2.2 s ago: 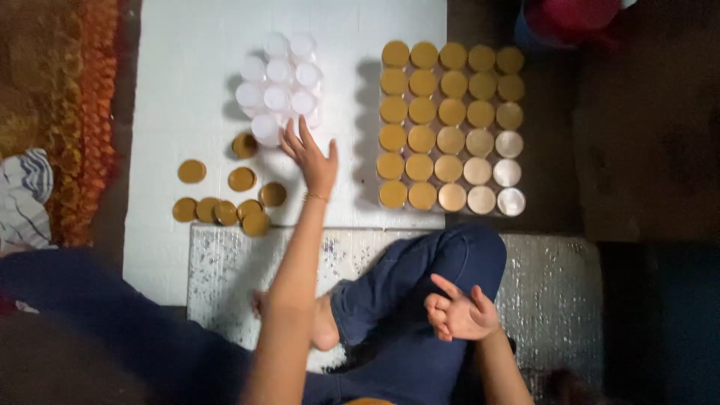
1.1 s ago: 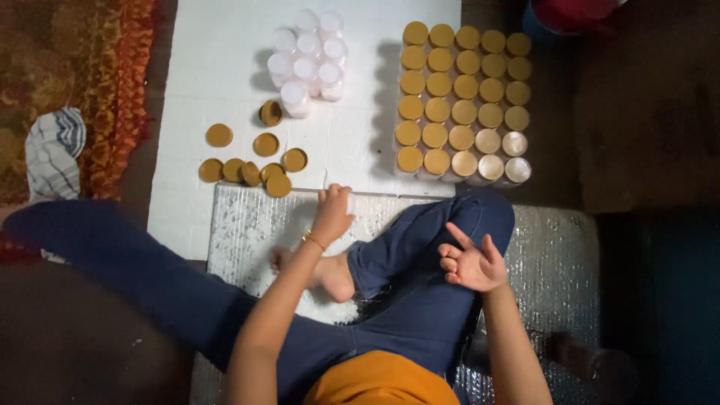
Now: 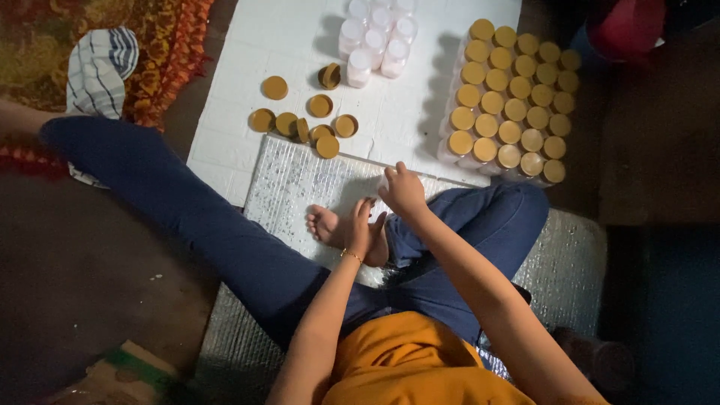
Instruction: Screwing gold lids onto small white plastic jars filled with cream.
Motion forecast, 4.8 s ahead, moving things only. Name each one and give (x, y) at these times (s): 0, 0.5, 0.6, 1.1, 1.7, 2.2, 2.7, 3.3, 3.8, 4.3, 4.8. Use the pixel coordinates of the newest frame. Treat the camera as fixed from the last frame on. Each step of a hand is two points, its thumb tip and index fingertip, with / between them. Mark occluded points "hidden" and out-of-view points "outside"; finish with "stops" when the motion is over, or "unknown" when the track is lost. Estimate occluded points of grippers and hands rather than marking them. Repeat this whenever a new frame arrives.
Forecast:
small white plastic jar: (384, 189) (388, 184) (388, 184) (386, 186) (387, 183) (393, 180) (390, 181) (388, 181) (387, 187) (380, 205) (380, 203)
left hand: (388, 212)/(376, 200) (383, 211)/(375, 199) (384, 211)/(374, 195) (384, 200)/(387, 169) (385, 197)/(376, 173) (371, 201)/(374, 199) (373, 198)/(378, 186) (371, 201)/(376, 185) (412, 187)/(378, 170) (387, 219)/(379, 192) (382, 218)/(375, 195)
right hand: (383, 188)/(391, 175) (396, 165)/(396, 167) (411, 171)/(408, 167) (383, 199)/(392, 168) (419, 179)/(420, 176) (381, 183)/(402, 162) (383, 190)/(401, 164) (391, 192)/(405, 168) (401, 199)/(400, 196) (379, 201)/(382, 186) (393, 177)/(387, 189)

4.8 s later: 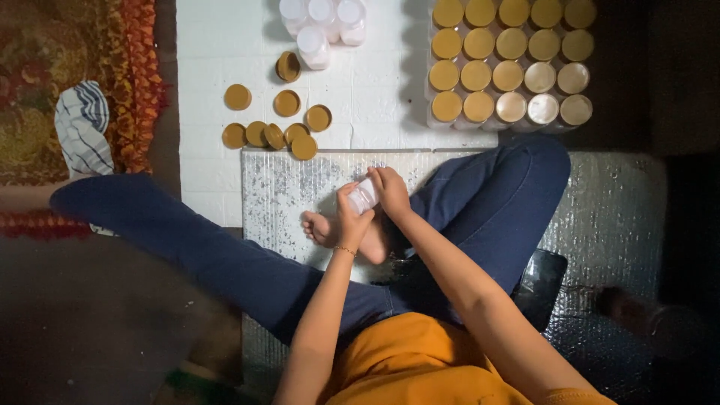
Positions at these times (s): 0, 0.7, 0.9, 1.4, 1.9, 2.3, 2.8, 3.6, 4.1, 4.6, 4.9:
small white plastic jar: (362, 196) (358, 195) (355, 195) (360, 199) (355, 184) (364, 181) (370, 187) (363, 187) (371, 193) (383, 196) (383, 196)
gold lid: (318, 117) (318, 117) (318, 117) (318, 117) (318, 117) (318, 117) (318, 117) (366, 132) (399, 184) (396, 199) (396, 196)
left hand: (368, 211)/(355, 189) (356, 184)/(343, 186) (352, 181)/(341, 181) (358, 184)/(332, 188) (372, 185)/(336, 168) (381, 187)/(357, 164) (380, 204)/(370, 166) (357, 191)/(363, 170) (373, 210)/(363, 175) (370, 207)/(365, 207) (374, 209)/(368, 215)
right hand: (369, 166)/(369, 178) (353, 215)/(358, 176) (352, 212)/(364, 176) (366, 214)/(375, 184) (386, 199)/(381, 182) (384, 186)/(386, 175) (389, 157)/(395, 145) (360, 147)/(363, 116) (392, 188)/(409, 182) (386, 212)/(402, 173) (388, 208)/(398, 178)

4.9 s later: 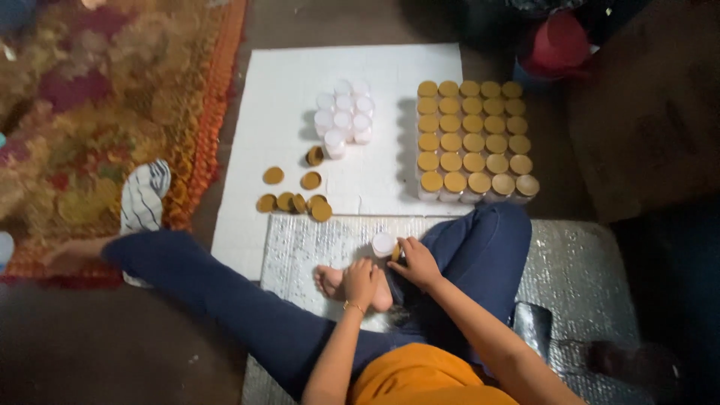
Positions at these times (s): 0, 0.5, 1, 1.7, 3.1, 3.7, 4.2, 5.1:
small white plastic jar: (384, 245) (384, 245) (384, 245) (384, 245) (384, 245) (376, 263) (379, 257) (375, 256)
gold lid: (396, 253) (400, 254) (402, 255) (401, 257) (407, 246) (380, 259) stops
left hand: (377, 267)/(371, 273) (380, 268)/(376, 270) (382, 269)/(379, 270) (382, 271)/(380, 274) (383, 273)/(367, 249) (373, 283)/(382, 269) (384, 273)/(382, 245) (397, 258)/(389, 251)
right hand: (389, 266)/(398, 240) (393, 267)/(401, 241) (395, 268)/(403, 242) (395, 270)/(403, 244) (397, 259)/(410, 233) (389, 274)/(379, 248) (384, 273)/(397, 244) (387, 269)/(380, 244)

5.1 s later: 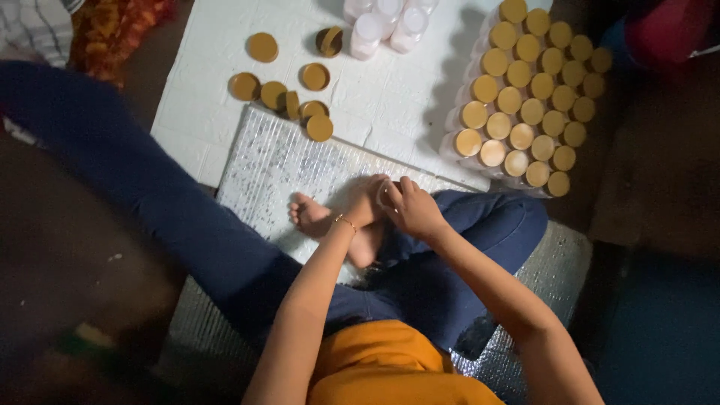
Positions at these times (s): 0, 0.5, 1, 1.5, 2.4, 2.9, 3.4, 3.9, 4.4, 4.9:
small white plastic jar: (384, 199) hidden hidden hidden hidden hidden (385, 154) (401, 106) (432, 49) (471, 9)
gold lid: (388, 195) (388, 195) (393, 188) (392, 186) (391, 181) (391, 164) (391, 147) (403, 100) (435, 42) (475, 2)
left hand: (398, 200)/(390, 187) (393, 202)/(395, 185) (391, 198)/(387, 185) (385, 211)/(387, 186) (394, 198)/(387, 180) (382, 166)/(387, 169) (404, 176)/(380, 141) (407, 108)/(379, 107) (436, 56)/(415, 45) (473, 13)/(461, 3)
right hand: (384, 208)/(385, 179) (380, 200)/(397, 189) (388, 181)/(401, 186) (371, 220)/(373, 184) (378, 184)/(397, 182) (385, 176)/(399, 179) (468, 232)/(441, 225) (515, 214)/(479, 198) (514, 228)/(481, 212) (509, 239)/(473, 226)

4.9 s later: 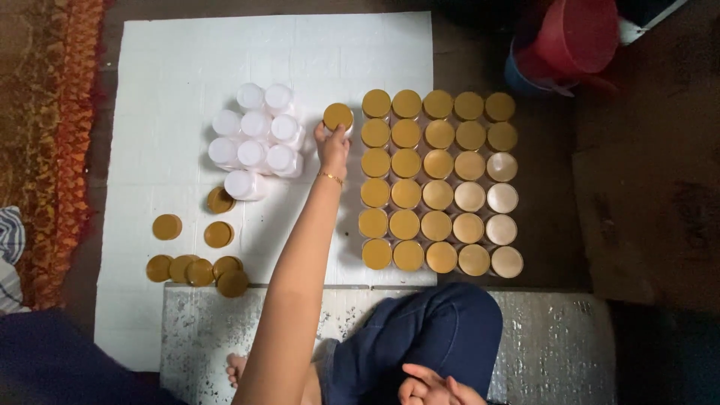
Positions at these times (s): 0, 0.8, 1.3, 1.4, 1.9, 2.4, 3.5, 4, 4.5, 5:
small white plastic jar: (338, 124) (343, 106) stops
gold lid: (338, 117) (344, 98) stops
small white plastic jar: (283, 161) (283, 161) (283, 161) (283, 161) (302, 203) (308, 306) (279, 313) stops
gold lid: (221, 199) (221, 199) (221, 199) (221, 199) (221, 199) (221, 199) (221, 199) (227, 169) (170, 202) (76, 253)
gold lid: (199, 272) (199, 272) (199, 272) (199, 272) (199, 272) (199, 272) (251, 237) (249, 239) (249, 239) hidden
gold lid: (167, 227) (167, 227) (167, 227) (167, 227) (167, 227) (167, 227) (167, 227) (167, 227) (167, 227) (216, 214)
left hand: (340, 127)/(329, 120) (348, 110)/(334, 102) (311, 163)/(279, 144) (309, 167)/(280, 147) (310, 215)/(289, 192) (325, 316)/(301, 289) (273, 323)/(215, 318) stops
right hand: (451, 380)/(407, 371) (453, 379)/(408, 371) (453, 378)/(410, 370) (455, 377)/(411, 369) (455, 374)/(412, 363) (443, 372)/(403, 360) (256, 258)/(238, 238) (233, 227)/(221, 188) (208, 248)/(205, 210) (220, 252)/(208, 235)

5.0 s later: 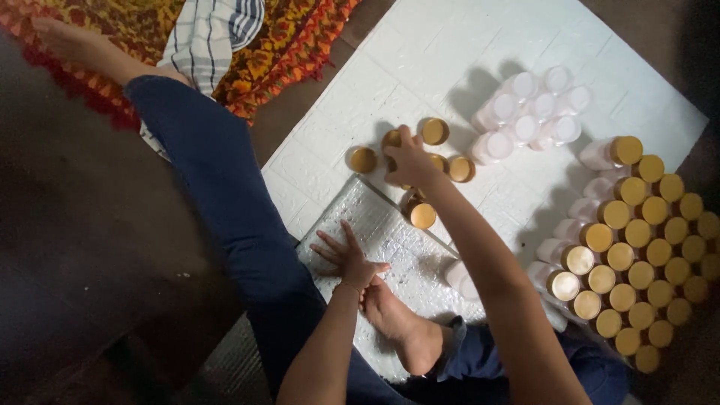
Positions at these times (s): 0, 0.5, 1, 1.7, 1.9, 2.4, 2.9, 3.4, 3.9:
gold lid: (393, 165) (399, 178) (399, 178) (399, 178) (399, 178) (377, 162) (367, 149) stops
gold lid: (436, 164) (436, 164) (421, 151) (415, 146) (414, 148) (426, 145) (427, 163) stops
gold lid: (415, 204) (423, 206) (430, 170) (408, 171) (405, 180) stops
gold lid: (460, 169) (460, 169) (460, 169) (444, 145) (447, 144) (456, 142) stops
right hand: (387, 178)/(385, 156) (407, 221)/(413, 164) (417, 188)/(422, 133) (402, 185)/(417, 152) (410, 168)/(422, 147) (383, 156)/(388, 140) (427, 156)/(423, 152) (369, 150)/(381, 153) (397, 169)/(406, 142)

